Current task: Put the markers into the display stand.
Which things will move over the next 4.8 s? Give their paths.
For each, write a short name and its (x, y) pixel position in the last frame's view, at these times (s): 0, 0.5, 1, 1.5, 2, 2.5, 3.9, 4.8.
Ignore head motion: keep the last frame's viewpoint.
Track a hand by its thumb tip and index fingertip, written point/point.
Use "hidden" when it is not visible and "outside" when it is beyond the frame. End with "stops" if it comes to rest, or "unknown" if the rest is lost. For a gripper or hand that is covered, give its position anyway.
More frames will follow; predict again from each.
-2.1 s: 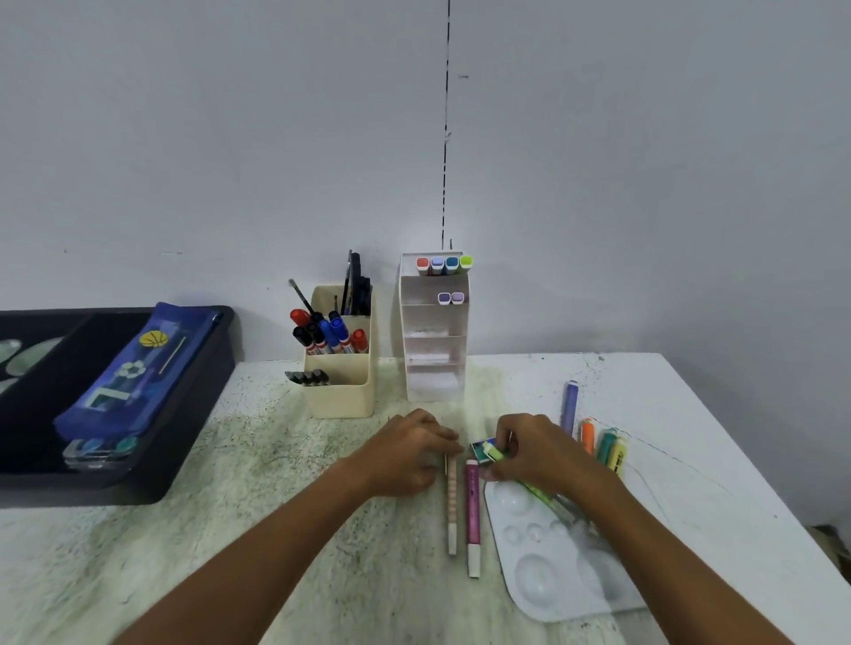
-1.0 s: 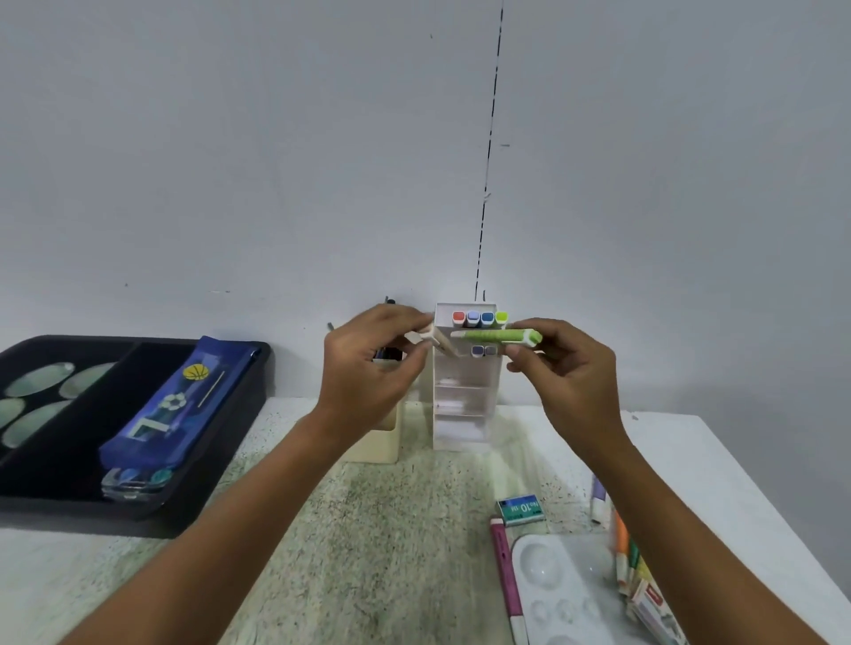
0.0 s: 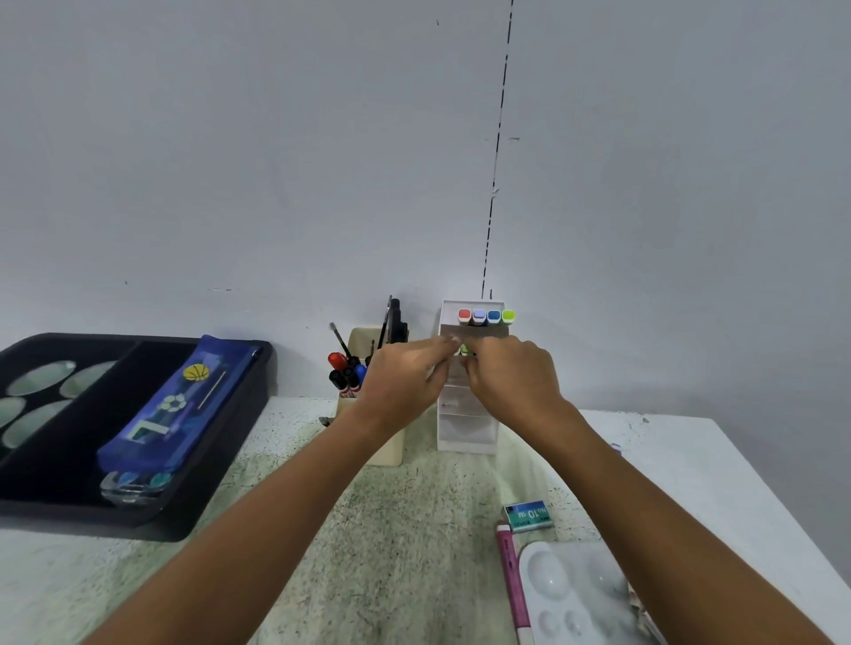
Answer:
magenta marker: (515, 588) (515, 588) (515, 588) (515, 588) (515, 588) (515, 588) (463, 516) (444, 520)
purple marker: (616, 450) (616, 450) (616, 450) (616, 450) (616, 450) (616, 450) (600, 474) (497, 495)
left hand: (446, 356)/(455, 342) (462, 378)/(442, 331) (475, 377)/(463, 328) (477, 381)/(478, 345) (478, 385)/(482, 348) (470, 371)/(458, 311) (465, 522)/(466, 493) (438, 467)/(444, 448)
right hand: (468, 340)/(470, 345) (505, 379)/(519, 345) (494, 392)/(492, 358) (494, 394)/(492, 361) (499, 394)/(489, 362) (498, 388)/(487, 361) (590, 442)/(600, 441) (491, 453)/(485, 446)

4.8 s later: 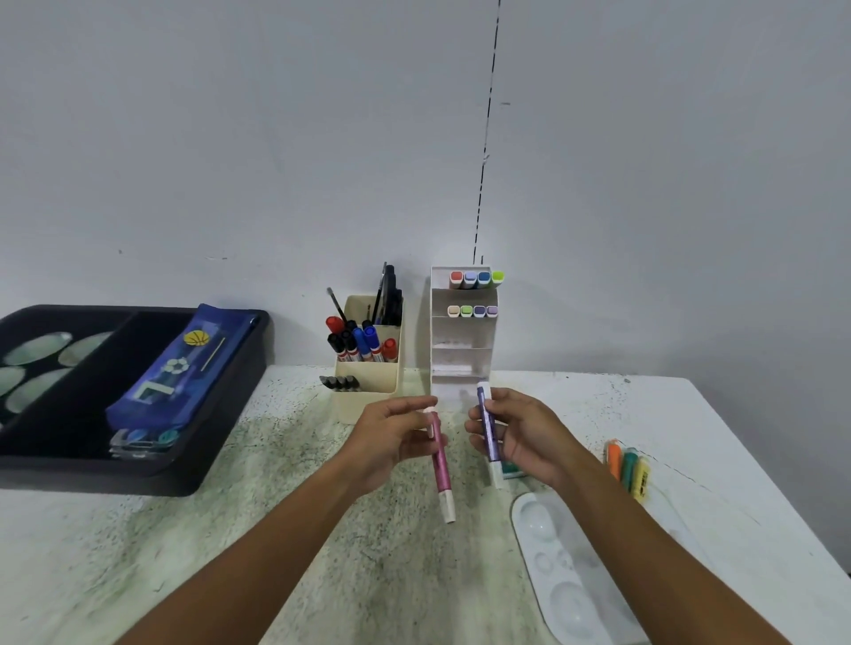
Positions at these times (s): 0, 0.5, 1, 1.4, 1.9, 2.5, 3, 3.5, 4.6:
magenta marker: (440, 465) (448, 328) (466, 345) (471, 343) stops
purple marker: (489, 435) (508, 320) (490, 344) stops
orange marker: (613, 460) (613, 460) (613, 460) (613, 460) (613, 460) (613, 460) (622, 480) (601, 436) (479, 406)
teal green marker: (628, 471) (628, 471) (628, 471) (628, 471) (628, 471) (628, 471) (628, 471) (628, 471) (517, 402)
yellow marker: (641, 480) (641, 480) (641, 480) (641, 480) (641, 480) (641, 480) (650, 489) (697, 465) (561, 403)
left hand: (434, 419)/(439, 403) (444, 334)/(442, 309) (462, 352)/(470, 334) (467, 347)/(477, 334) (459, 369)/(464, 330) (627, 448)/(610, 431) (618, 462)/(615, 447) (618, 437)/(612, 426) (480, 395)/(481, 378)
right hand: (483, 407)/(478, 400) (515, 320)/(524, 305) (486, 344)/(481, 332) (484, 339)/(475, 333) (489, 359)/(478, 333) (670, 471)/(673, 469) (646, 469)/(646, 456) (654, 433)/(654, 424) (516, 377)/(513, 375)

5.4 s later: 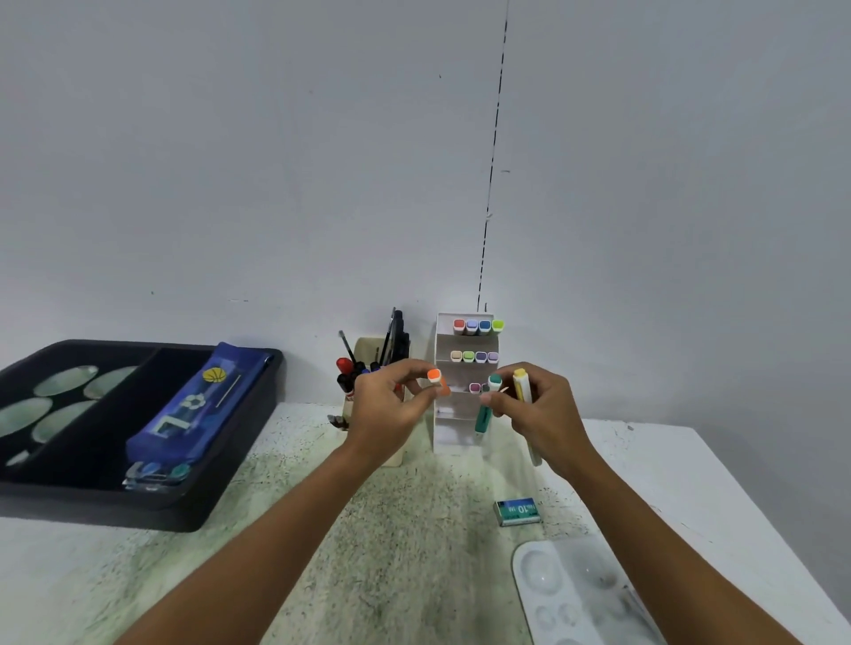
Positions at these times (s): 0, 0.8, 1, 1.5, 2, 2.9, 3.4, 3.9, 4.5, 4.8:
orange marker: (437, 382) (467, 391) stops
teal green marker: (487, 407) (487, 401) (483, 403) (481, 379) (438, 364) (454, 386) stops
yellow marker: (528, 412) (531, 397) (526, 394) (513, 381) (515, 405) (484, 395) (487, 394) (480, 367) (444, 390) (440, 388)
left hand: (439, 386)/(439, 371) (464, 391)/(468, 384) (460, 386)/(466, 381) (476, 393)/(472, 361) (440, 367)/(434, 341) (450, 396)/(452, 377) (452, 397)/(451, 375) (422, 391)/(424, 375) (415, 375)/(425, 361) (437, 386)/(442, 371)
right hand: (481, 394)/(488, 385) (489, 384)/(496, 377) (486, 389)/(492, 385) (466, 389)/(471, 376) (505, 373)/(481, 368) (491, 375)/(489, 358) (498, 372)/(495, 358) (496, 365)/(496, 350) (440, 396)/(440, 381) (476, 390)/(475, 386)

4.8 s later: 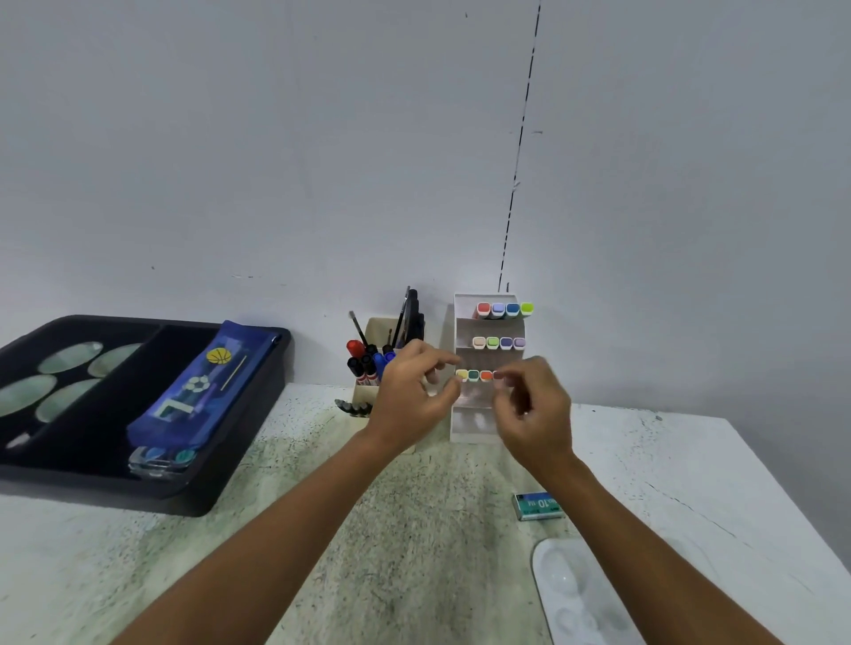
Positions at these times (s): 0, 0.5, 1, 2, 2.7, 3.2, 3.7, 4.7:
blue-green staple box: (537, 505) (537, 505) (537, 505) (537, 505) (544, 509) (541, 494) (458, 469) (469, 409)
small white and red box: hidden hidden hidden hidden (690, 614) (670, 598) (498, 479) (489, 409)
left hand: (455, 373)/(461, 357) (461, 370)/(454, 355) (449, 374)/(452, 367) (446, 376)/(460, 372) (549, 512)/(551, 487) (540, 500)/(541, 462) (460, 463)/(465, 464) (473, 423)/(464, 398)
right hand: (498, 380)/(496, 374) (525, 377)/(507, 361) (522, 379)/(507, 362) (513, 379)/(501, 369) (605, 490)/(597, 485) (644, 584)/(655, 559) (487, 463)/(497, 469) (487, 418)/(491, 397)

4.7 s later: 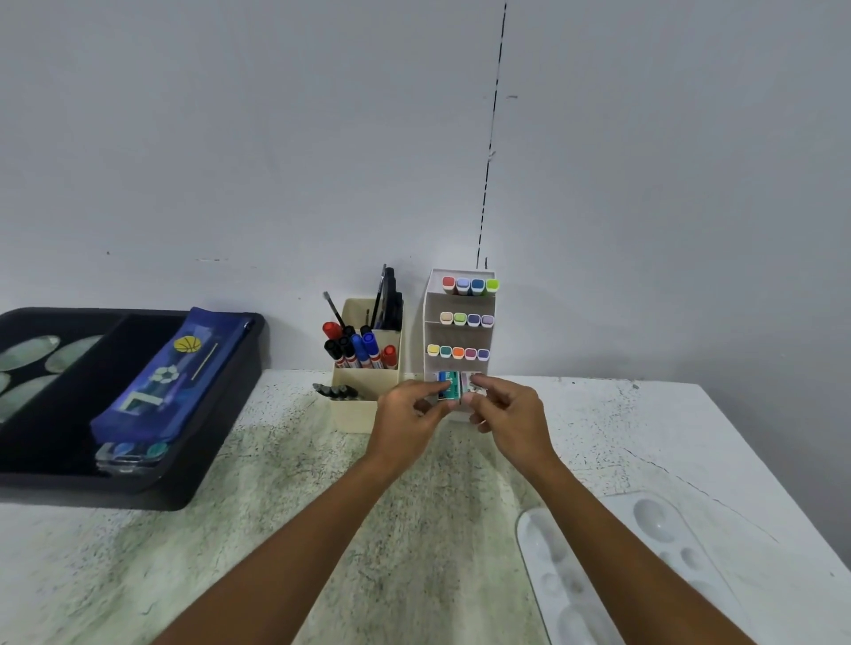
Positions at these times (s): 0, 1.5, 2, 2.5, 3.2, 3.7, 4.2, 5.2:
white tiered display stand: (459, 343) (461, 345) (466, 345) (466, 343) (488, 349) stops
beige pen holder with pens: (364, 366) (364, 366) (364, 366) (367, 366) (380, 365) stops
left hand: (455, 401)/(445, 376) (448, 411)/(432, 374) (404, 411)/(316, 387) (408, 405)/(331, 390) (417, 410)/(343, 391) (423, 412)/(349, 390) (424, 413)/(350, 389) (417, 415)/(357, 388)
right hand: (469, 395)/(472, 373) (474, 379)/(472, 365) (436, 422)/(492, 379) (412, 400)/(499, 374) (434, 406)/(511, 390) (440, 409)/(514, 390) (435, 415)/(531, 381) (449, 425)/(526, 387)

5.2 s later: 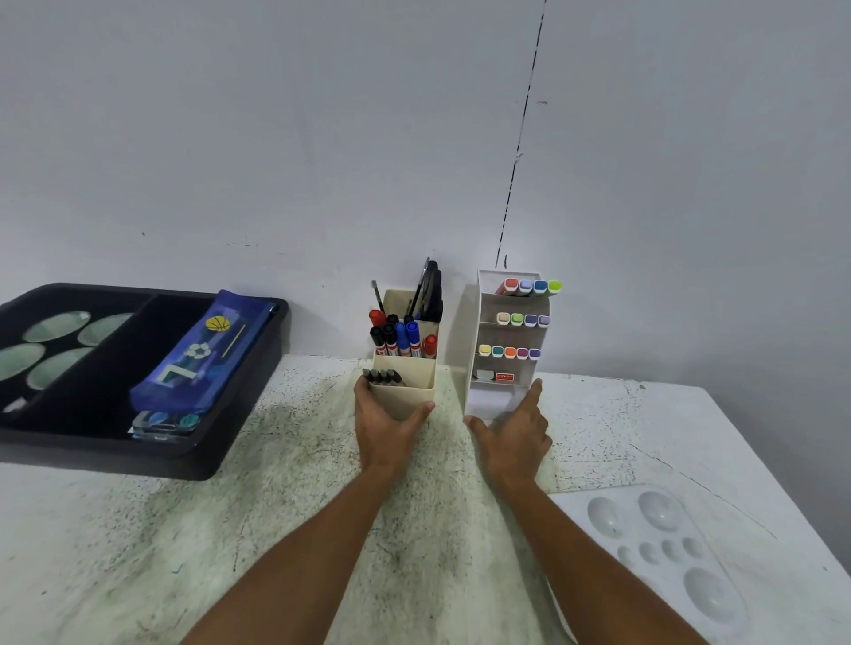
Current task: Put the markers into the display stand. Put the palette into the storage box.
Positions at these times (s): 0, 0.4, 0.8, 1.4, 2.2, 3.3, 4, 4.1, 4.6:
black storage box with supplies: (124, 376) (124, 376) (124, 376) (124, 376) (124, 376) (110, 380) (149, 382) (167, 383) (203, 384)
left hand: (435, 402)/(376, 374) (429, 422)/(365, 376) (425, 428)/(366, 382) (441, 406)/(379, 374) (432, 418)/(384, 377) outside outside outside outside
right hand: (463, 414)/(539, 382) (466, 421)/(524, 388) (497, 414)/(529, 384) (511, 407)/(502, 388) (509, 410)/(527, 389) (121, 458)/(195, 365) (174, 469)/(220, 404) (195, 470)/(241, 405) (252, 471)/(295, 409)

